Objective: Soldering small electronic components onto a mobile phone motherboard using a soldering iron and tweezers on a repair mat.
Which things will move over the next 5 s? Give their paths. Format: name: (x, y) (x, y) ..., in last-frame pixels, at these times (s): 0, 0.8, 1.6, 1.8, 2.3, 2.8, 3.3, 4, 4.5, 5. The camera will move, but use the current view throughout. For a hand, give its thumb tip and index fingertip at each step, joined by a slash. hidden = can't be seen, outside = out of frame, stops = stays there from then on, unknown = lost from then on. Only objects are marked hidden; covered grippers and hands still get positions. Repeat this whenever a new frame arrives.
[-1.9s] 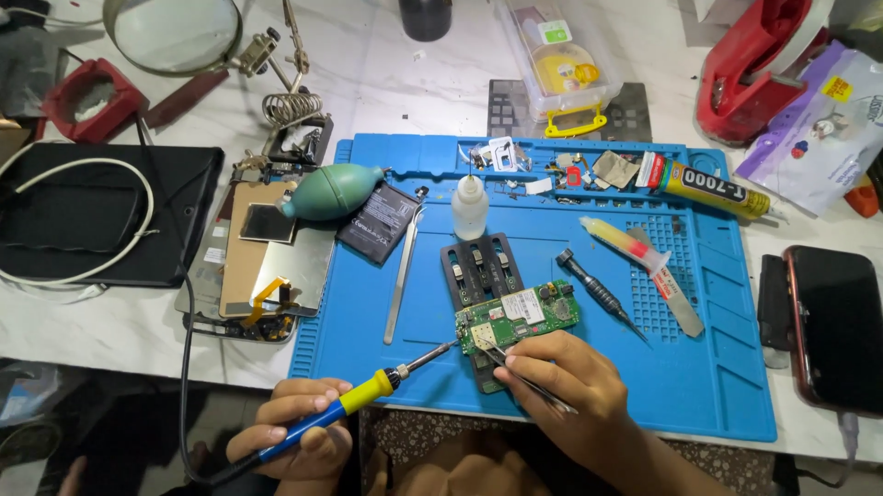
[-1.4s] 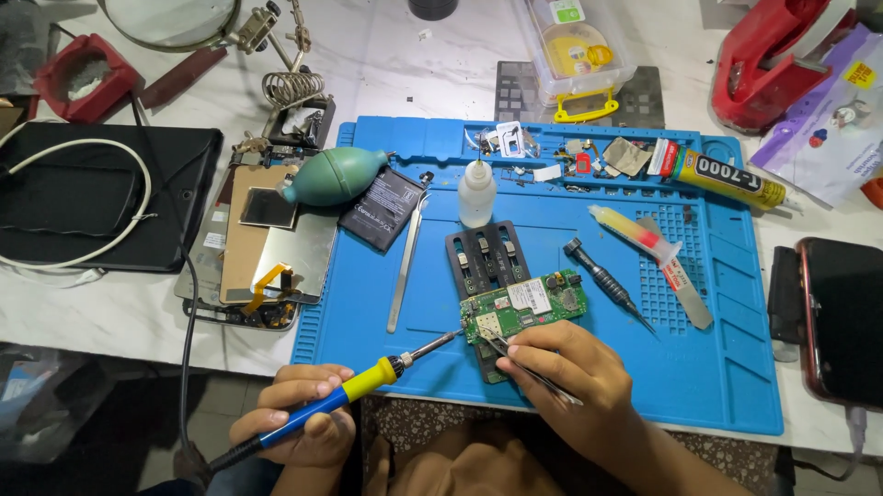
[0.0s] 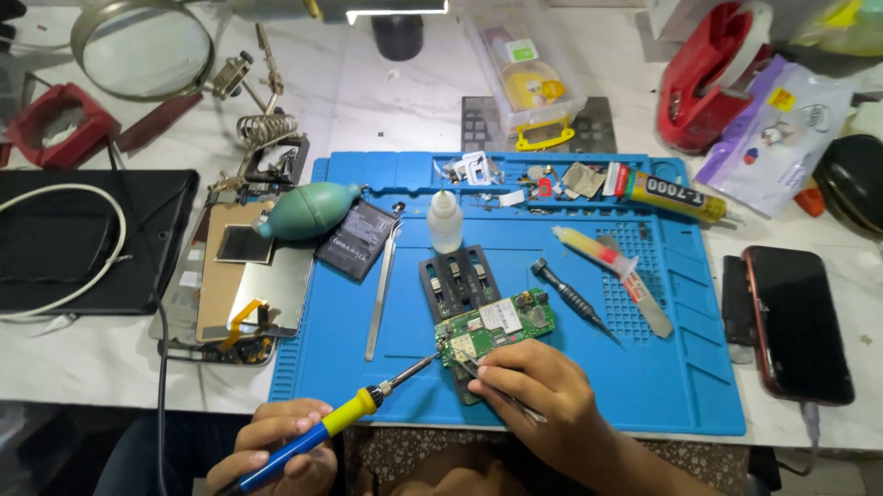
blue and yellow soldering iron: (330, 423) (302, 412) (305, 394) (295, 404) (313, 412) (327, 412) (327, 413) (328, 410) (327, 411) (327, 417)
dark pointed tweezers: (502, 391) (506, 389) (499, 383) (500, 380) (498, 381) (490, 382) (490, 384) (490, 379) (505, 389) (558, 83)
left hand: (300, 457)/(266, 451) (259, 439)/(221, 438) (270, 428)/(260, 413) (263, 439)/(252, 426) (270, 451)/(252, 439) (290, 448)/(267, 437) (290, 453)/(269, 441) (293, 448)/(268, 438) (291, 449)/(267, 439) (298, 446)/(272, 440)
right hand: (469, 385)/(482, 380) (478, 385)/(484, 374) (477, 381)/(488, 368) (482, 381)/(488, 368) (476, 383)/(491, 375) (471, 385)/(483, 376) (472, 386)/(485, 377) (474, 382)/(486, 376) (500, 397)/(502, 385) (520, 126)/(563, 87)

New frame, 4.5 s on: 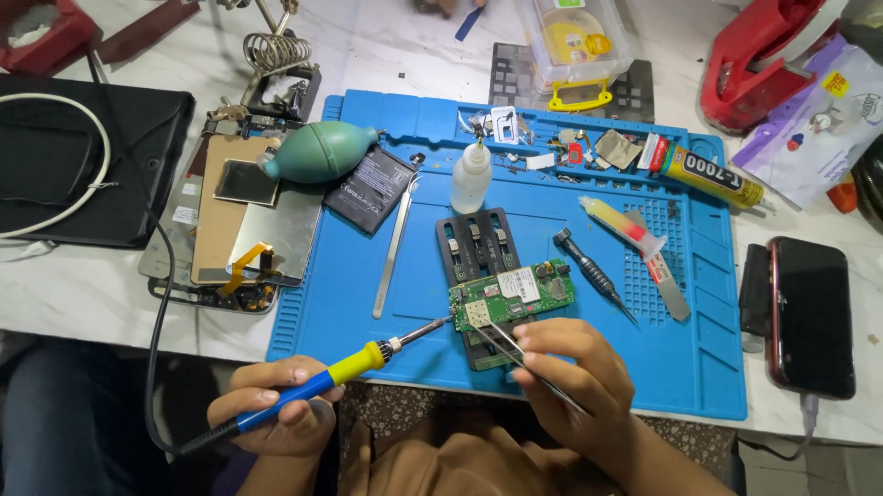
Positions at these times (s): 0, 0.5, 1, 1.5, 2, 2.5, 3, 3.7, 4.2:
dark pointed tweezers: (531, 366) (615, 37) outside hidden hidden hidden hidden hidden hidden
clear plastic toolbox with yellow latches: (575, 39) (561, 30) (554, 24) (560, 28) outside (544, 17) outside stops
clear plastic toolbox lid with green sticker: (575, 23) (561, 8) outside (500, 43) (451, 49) (434, 61) (440, 63) (573, 81) (554, 71)
left hand: (296, 410)/(270, 397) (303, 407)/(275, 399) (306, 404)/(277, 397) (312, 405)/(278, 396) (306, 417)/(294, 400) (323, 420)/(293, 392) (316, 417)/(298, 386) (325, 422)/(293, 398) (315, 422)/(295, 401)
right hand: (525, 374)/(528, 362) (565, 83)/(618, 43) (584, 40)/(629, 12) (524, 136)/(562, 69) (477, 75)/(499, 46) (588, 72)/(593, 67) (481, 107)/(516, 59) (656, 96)/(664, 79) (565, 111)/(561, 110)

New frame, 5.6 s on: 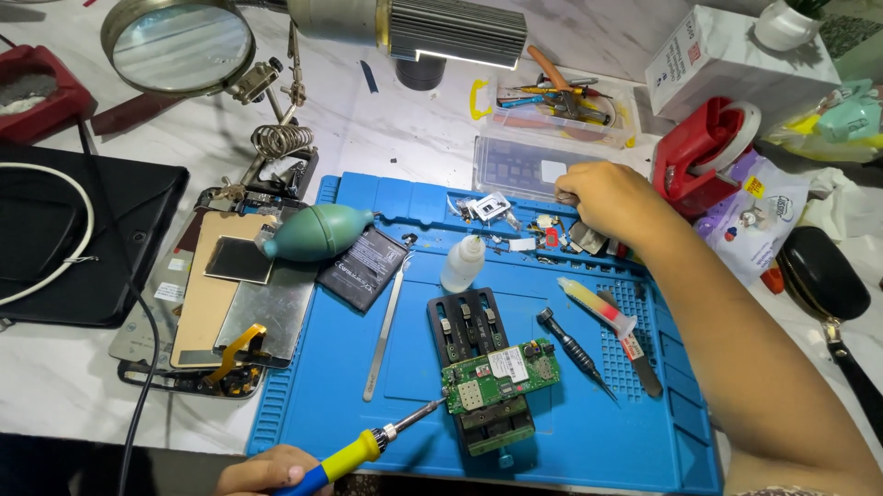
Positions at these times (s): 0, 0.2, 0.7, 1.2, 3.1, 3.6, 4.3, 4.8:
dark pointed tweezers: hidden hidden hidden hidden (756, 443) (526, 448) (530, 436) (532, 435)
clear plastic toolbox with yellow latches: (555, 110) (555, 110) (554, 110) (554, 107) (545, 163) stops
left hand: outside/(301, 463) outside/(305, 462) (302, 492)/(315, 483) outside/(300, 466) outside outside stops
right hand: (597, 204)/(575, 212) (595, 185)/(567, 197) (608, 133)/(595, 134) (610, 138)/(602, 138) (773, 442)/(732, 402) (503, 445)/(508, 431) (510, 430)/(513, 426) (511, 429)/(514, 424)

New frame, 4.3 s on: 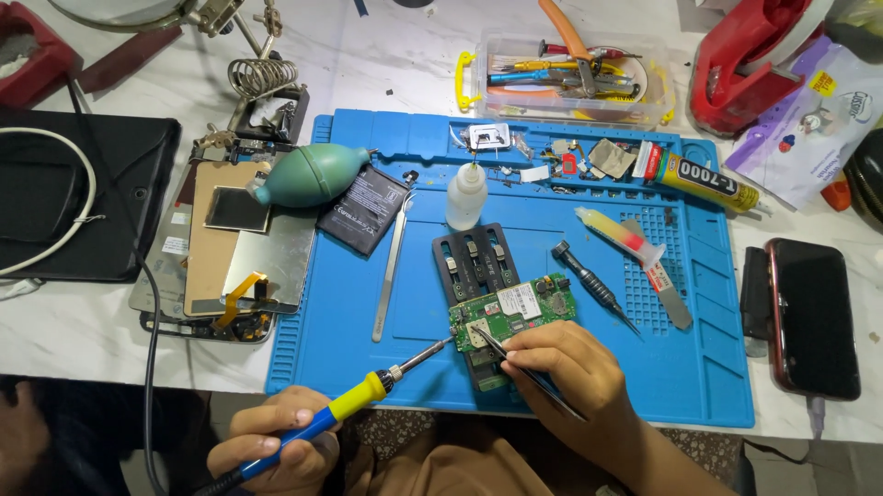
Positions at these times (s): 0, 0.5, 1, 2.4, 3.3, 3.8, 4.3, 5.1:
blue and yellow soldering iron: (337, 408) (340, 408) (335, 409) (332, 413) (328, 415) (319, 423) (314, 423) (331, 411)
dark pointed tweezers: (528, 373) (530, 372) (525, 373) (523, 374) (519, 349) (527, 311) (528, 319) (522, 376)
right hand: (508, 367)/(510, 363) (508, 367)/(511, 361) (504, 367)/(507, 361) (504, 370)/(505, 361) (519, 366)/(519, 342) (516, 333)/(512, 315) (529, 339)/(531, 325) (503, 373)/(505, 365)

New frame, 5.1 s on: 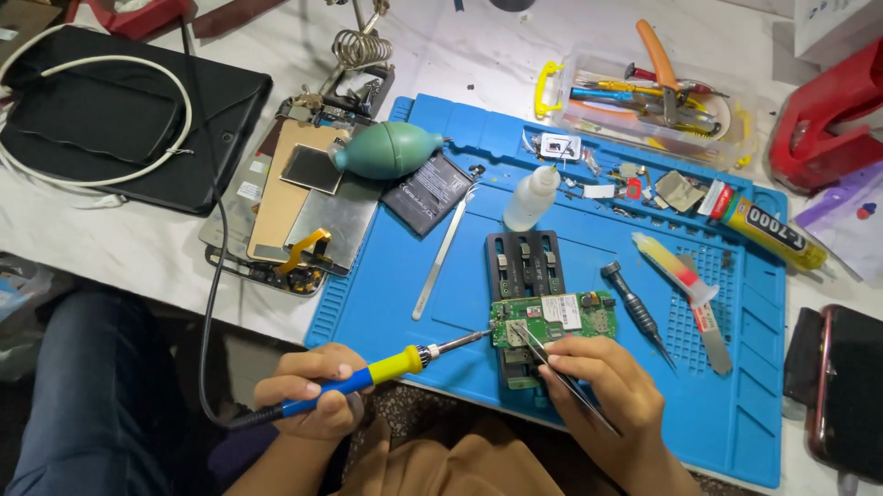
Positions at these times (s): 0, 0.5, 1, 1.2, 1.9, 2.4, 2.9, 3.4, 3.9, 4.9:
dark pointed tweezers: (564, 379) (568, 379) (569, 379) (571, 379) (568, 378) (570, 379) (570, 379) (572, 379) (577, 385) (544, 379)
right hand: (544, 373)/(550, 365) (546, 373)/(552, 365) (547, 372)/(553, 364) (549, 373)/(555, 365) (546, 371)/(553, 365) (548, 372)/(554, 367) (549, 371)/(555, 365) (551, 373)/(557, 367) (552, 377)/(558, 367) (523, 370)/(535, 369)

